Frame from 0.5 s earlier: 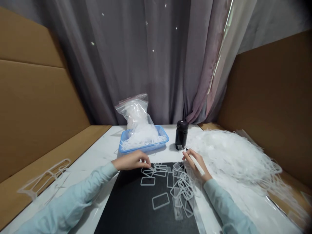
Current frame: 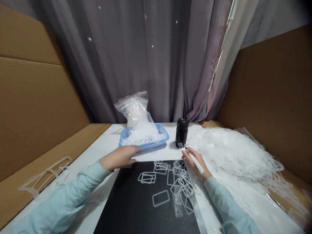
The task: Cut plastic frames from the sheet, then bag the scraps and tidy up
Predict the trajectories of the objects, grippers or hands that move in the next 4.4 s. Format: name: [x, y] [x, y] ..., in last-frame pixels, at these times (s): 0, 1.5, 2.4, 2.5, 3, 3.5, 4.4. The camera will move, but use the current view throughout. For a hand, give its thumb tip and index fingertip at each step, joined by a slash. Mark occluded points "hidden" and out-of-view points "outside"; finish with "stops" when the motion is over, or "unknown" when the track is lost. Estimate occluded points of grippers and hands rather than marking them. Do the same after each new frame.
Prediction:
white pen-style craft knife: [195, 162] [196, 163] [184, 152] stops
bunch of white plastic frames: [182, 184] [182, 184] [182, 184] [182, 184] [182, 184] [182, 184] [208, 165]
few white rectangular plastic frames: [147, 177] [148, 159] hidden hidden hidden hidden hidden
white rectangular plastic frame: [148, 178] [148, 178] [154, 180] [154, 180] [145, 141] hidden hidden
left hand: [135, 162]/[140, 157] [145, 158]/[147, 153] [149, 187]/[149, 187] [148, 185]/[148, 187] [147, 145]/[148, 142] [164, 188]/[164, 190] [176, 173]/[177, 174]
right hand: [182, 151]/[184, 158] [184, 154]/[185, 155] [181, 160]/[182, 162] [178, 169]/[180, 170] [176, 176]/[173, 176] [183, 175]/[184, 171] [210, 159]/[210, 158]

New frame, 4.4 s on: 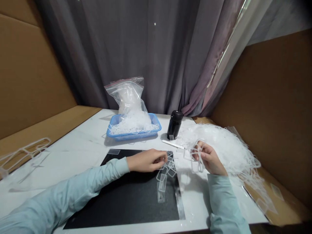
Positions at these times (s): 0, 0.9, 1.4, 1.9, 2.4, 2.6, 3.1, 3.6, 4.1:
bunch of white plastic frames: [196, 158] [205, 144] [191, 176] [190, 176] [213, 170] [214, 171] [188, 185] [179, 169] [178, 165]
small bunch of white plastic frames: [167, 166] [167, 166] [164, 167] [164, 169] [154, 169] [154, 166] [147, 163] [162, 157] [163, 158]
left hand: [164, 164]/[165, 165] [162, 156]/[163, 158] [162, 173]/[162, 173] [161, 171]/[166, 175] [149, 168]/[151, 169] [148, 165]/[151, 165] [142, 163]/[147, 164] [160, 155]/[165, 155] [164, 157]/[164, 157]
right hand: [198, 153]/[199, 152] [205, 141]/[207, 137] [189, 178]/[181, 169] [188, 174]/[182, 172] [201, 164]/[205, 163] [202, 167]/[205, 164] [188, 189]/[179, 178] [183, 168]/[178, 165] [181, 167]/[180, 164]

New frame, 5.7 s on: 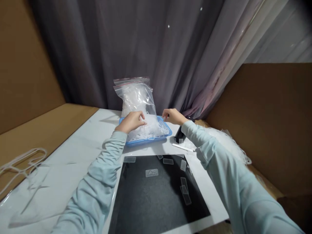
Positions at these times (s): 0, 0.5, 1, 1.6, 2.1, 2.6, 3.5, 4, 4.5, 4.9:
partly filled clear zip bag with red seal: [138, 105] [138, 105] [138, 105] [138, 105] [138, 105] [138, 105] [138, 105] [143, 107] [153, 89] [176, 111]
small clear plastic offcuts: [185, 192] [185, 192] [185, 192] [185, 192] [170, 172] [164, 162] hidden hidden hidden hidden
left hand: [144, 124]/[144, 120] [144, 122]/[144, 123] [165, 150]/[163, 153] [168, 132]/[166, 134] [153, 133]/[153, 132] [150, 130]/[149, 128] [129, 119]/[124, 114] [136, 120]/[133, 118] [133, 114]/[131, 114] [136, 100]/[142, 105]
right hand: [164, 121]/[163, 118] [201, 172]/[199, 163] [205, 170]/[203, 171] [209, 187]/[202, 179] [166, 194]/[160, 174] [168, 171]/[164, 155] [157, 116]/[159, 112] [149, 98]/[150, 100] [166, 80]/[165, 84] [193, 91]/[188, 97]

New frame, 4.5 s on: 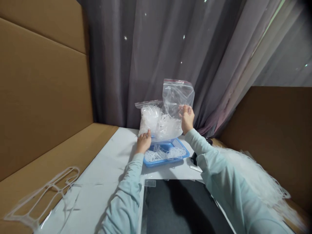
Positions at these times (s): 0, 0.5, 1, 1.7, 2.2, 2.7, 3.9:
blue plastic basket: [165, 152] [165, 152] [165, 152] [164, 151] [185, 150] [206, 209] [202, 219]
partly filled clear zip bag with red seal: [175, 112] [204, 136] [228, 222] [182, 172] [120, 115] [136, 154] [131, 165]
left hand: [152, 133]/[150, 133] [160, 123]/[163, 126] [190, 172]/[193, 151] [174, 101]/[167, 111] [121, 67]/[118, 76] [135, 113]/[130, 123] [143, 123]/[139, 118]
right hand: [186, 104]/[183, 107] [216, 117]/[210, 121] [212, 162]/[212, 171] [178, 165]/[174, 159] [198, 170]/[193, 174] outside [176, 189]/[176, 186]

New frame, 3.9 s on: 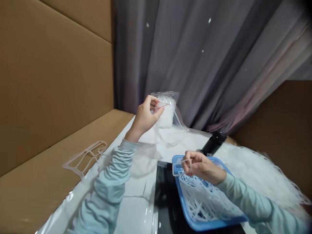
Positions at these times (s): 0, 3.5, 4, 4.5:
partly filled clear zip bag with red seal: [154, 140] [166, 145] [167, 144] [170, 144]
left hand: [162, 108]/[159, 103] [201, 147]/[200, 151] [202, 148]/[201, 152] [201, 143]/[200, 147]
right hand: [190, 166]/[189, 165] [219, 199]/[211, 184] unknown

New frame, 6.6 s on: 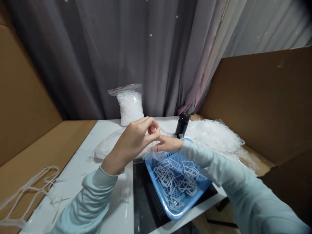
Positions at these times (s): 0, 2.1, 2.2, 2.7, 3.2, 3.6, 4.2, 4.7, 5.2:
partly filled clear zip bag with red seal: [123, 144] [131, 143] [131, 144] [132, 144] [133, 145] [134, 146] [145, 148] [150, 146] [149, 147]

